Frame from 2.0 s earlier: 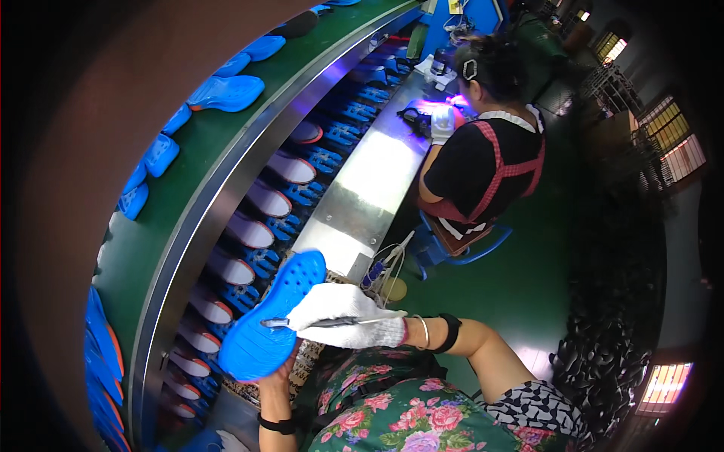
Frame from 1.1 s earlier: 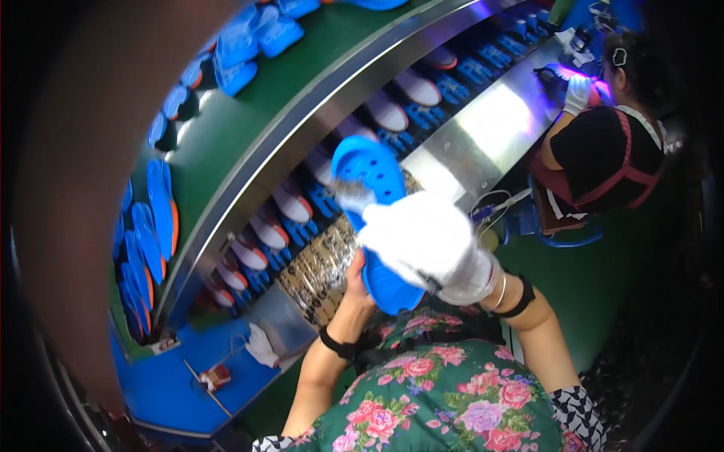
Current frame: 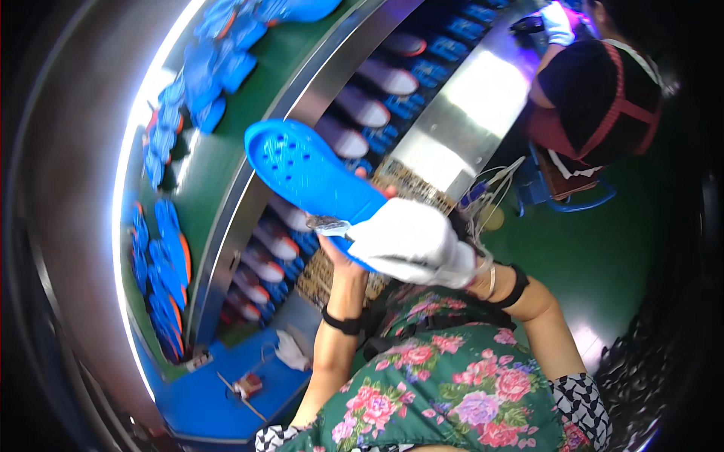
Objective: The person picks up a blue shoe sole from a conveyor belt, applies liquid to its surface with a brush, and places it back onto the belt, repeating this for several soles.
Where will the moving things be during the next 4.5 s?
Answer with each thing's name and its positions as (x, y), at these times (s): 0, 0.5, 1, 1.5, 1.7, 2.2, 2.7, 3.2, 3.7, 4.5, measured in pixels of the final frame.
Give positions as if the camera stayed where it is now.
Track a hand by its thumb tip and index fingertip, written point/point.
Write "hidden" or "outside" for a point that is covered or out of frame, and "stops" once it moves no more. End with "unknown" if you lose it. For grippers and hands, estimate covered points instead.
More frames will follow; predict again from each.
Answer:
glue brush with black handle: (368, 240) (363, 251) (370, 286) (371, 267) (371, 293) (375, 280) (352, 243) (369, 240) (380, 234) (400, 214)
blue shoe sole: (320, 192) (293, 214) (303, 208) (328, 200) (333, 199) (332, 199) (302, 237) (234, 242) (175, 245) (175, 245)
left hand: (296, 217)/(354, 170) (281, 235)/(330, 182) (278, 236)/(338, 183) (288, 223)/(353, 189) (292, 218)/(356, 188) (292, 215)/(349, 186) (277, 270)/(325, 221) (185, 255)/(196, 206) (211, 132)/(194, 135) (225, 138)/(213, 147)
right hand: (374, 256)/(361, 245) (371, 271)/(359, 265) (375, 292)/(365, 284) (379, 279)/(369, 275) (384, 302)/(371, 299) (378, 292)/(368, 283) (358, 241)/(350, 234) (368, 246)/(361, 235) (380, 239)/(372, 233) (398, 218)/(390, 212)

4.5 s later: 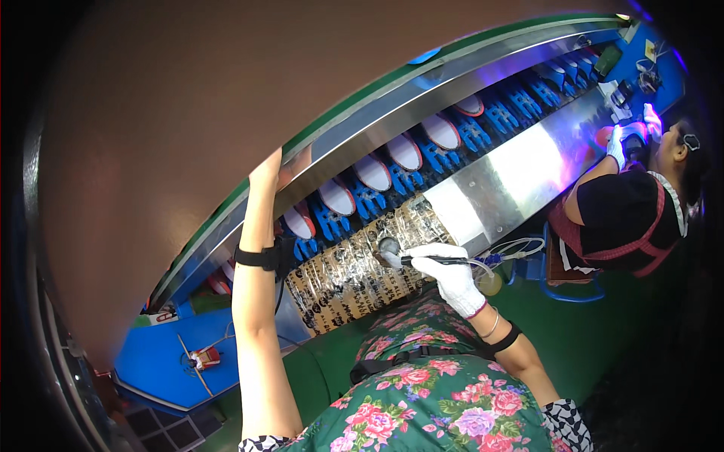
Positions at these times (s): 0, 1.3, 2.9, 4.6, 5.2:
glue brush with black handle: (421, 260) (435, 244) (398, 273) (385, 297) (387, 320)
blue shoe sole: hidden hidden (355, 252) (372, 256) (360, 255)
left hand: (286, 117)/(269, 119) (346, 326)/(329, 324) (365, 284)/(363, 245) (357, 272)/(368, 241) (315, 262)/(368, 239)
right hand: (418, 263)/(413, 254) (436, 243)/(432, 234) (409, 279)/(398, 267) (390, 315)/(379, 302) (393, 327)/(388, 320)

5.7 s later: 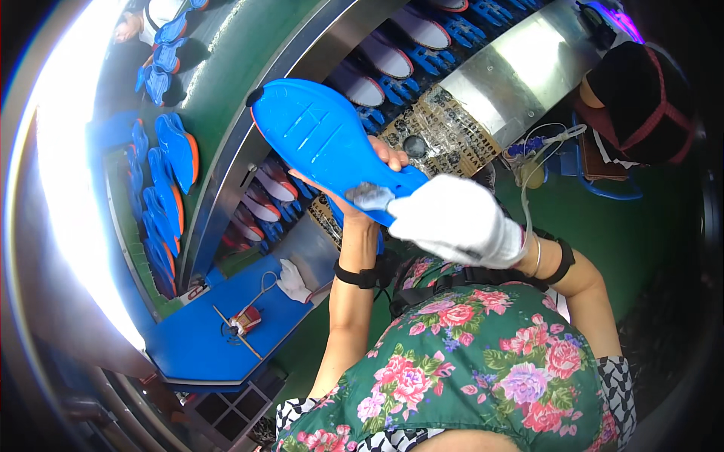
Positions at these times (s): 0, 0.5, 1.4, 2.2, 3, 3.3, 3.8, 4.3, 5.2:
glue brush with black handle: (407, 211) (428, 228) (441, 173) (431, 122) (421, 136) (422, 145) (422, 190) (428, 189) (447, 178)
blue shoe sole: (337, 156) (345, 140) (342, 90) (376, 118) (392, 148) (378, 139) (362, 118) (361, 107) (395, 101)
left hand: (291, 182)/(375, 152) (281, 163)/(360, 127) (296, 77)/(366, 64) (339, 173)/(388, 122) (373, 177)/(408, 144) (361, 161)/(404, 118) (334, 157)/(387, 103) (322, 147)/(373, 94) (337, 119)/(410, 90)
right hand: (416, 232)/(402, 226) (425, 243)/(416, 232) (445, 181)/(434, 172) (424, 137)/(414, 111) (431, 174)/(415, 148) (426, 166)/(417, 154) (427, 198)/(419, 184) (434, 204)/(423, 195) (450, 191)/(447, 181)

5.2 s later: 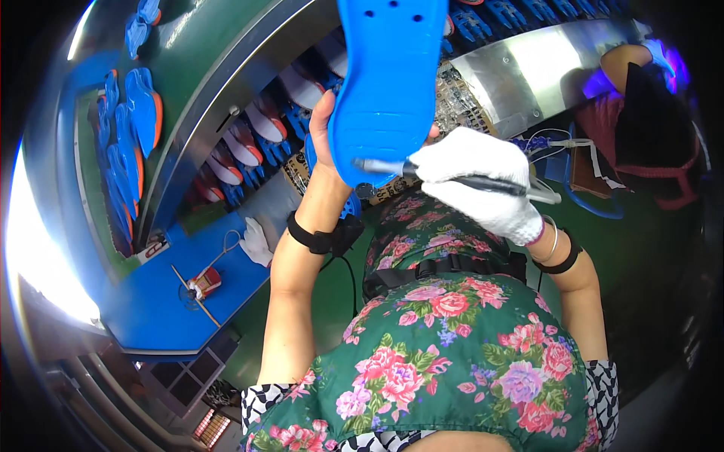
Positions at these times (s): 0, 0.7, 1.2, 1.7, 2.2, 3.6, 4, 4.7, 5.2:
glue brush with black handle: (430, 175) (425, 162) (460, 67) (452, 109) (456, 133) (445, 121) (438, 95) (406, 148) (444, 135)
blue shoe sole: (387, 79) (394, 65) (384, 85) (176, 77) (164, 54) stops
blue shoe sole: hidden hidden hidden hidden hidden (360, 131) (402, 130) (385, 117) (379, 120)
left hand: (313, 87)/(405, 66) (320, 73)/(412, 61) (324, 104)/(399, 81) (141, 144)/(192, 53) outside (356, 148)/(372, 121) (325, 127)/(385, 89) (329, 131)/(383, 99) (316, 123)/(367, 89)
right hand: (430, 190)/(429, 179) (424, 201)/(422, 189) (450, 85)/(442, 65) (463, 112)/(449, 94) (449, 137)/(442, 122) (462, 131)/(445, 101) (440, 117)/(433, 91) (427, 165)/(416, 144) (443, 165)/(435, 146)

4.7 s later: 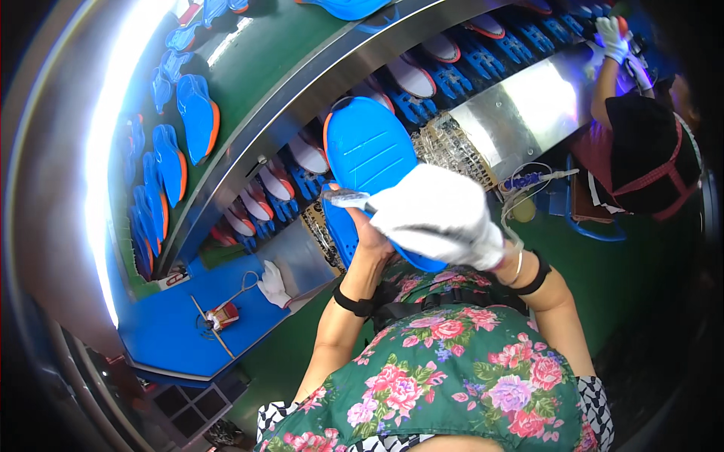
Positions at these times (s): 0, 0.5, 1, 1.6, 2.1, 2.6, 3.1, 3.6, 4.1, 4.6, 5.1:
glue brush with black handle: (387, 210) (413, 200) (416, 231) (413, 234) (436, 226) (425, 253) (463, 190) (472, 202) (463, 167) (465, 170) (473, 160)
blue shoe sole: (379, 181) (375, 183) (359, 172) (344, 163) (347, 158) (406, 162) (401, 169) (422, 176) (413, 168) (414, 169) (403, 141)
left hand: (333, 194)/(378, 164) (323, 187)/(365, 156) (307, 183)/(397, 172) (293, 185)/(372, 161) (286, 167)/(370, 130) (337, 130)/(418, 138) (369, 137)/(423, 144) (380, 169)/(417, 156) (380, 178)/(425, 153) (393, 182)/(425, 164) (377, 151)/(420, 133)
right hand: (405, 222)/(393, 207) (415, 221)/(405, 209) (416, 237)/(412, 229) (418, 247)/(415, 239) (433, 242)/(432, 235) (428, 266)/(421, 259) (464, 199)/(458, 185) (467, 209)/(466, 197) (468, 190)/(463, 171) (468, 187)/(463, 161) (471, 187)/(471, 169)

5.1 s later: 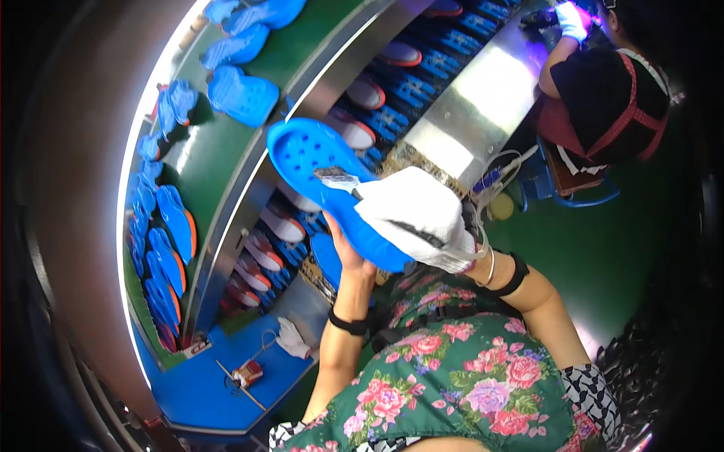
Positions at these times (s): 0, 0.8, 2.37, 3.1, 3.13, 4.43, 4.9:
glue brush with black handle: (373, 201) (377, 261) (380, 268) (347, 225) (356, 212) (408, 188) (375, 188)
blue shoe sole: (339, 194) (310, 190) (337, 183) (289, 236) (276, 241) (179, 206) (179, 206)
blue shoe sole: hidden hidden hidden hidden hidden (292, 198) (371, 219)
left hand: (317, 212)/(355, 181) (294, 220)/(347, 165) (291, 203)/(357, 171) (266, 286)/(322, 219) (253, 308)/(309, 226) (309, 229)/(281, 204) (321, 233)/(377, 196)
right hand: (382, 224)/(371, 210) (381, 266)/(373, 258) (390, 274)/(383, 267) (362, 221)/(351, 210) (369, 220)/(361, 209) (424, 184)/(408, 172) (377, 199)/(367, 182)

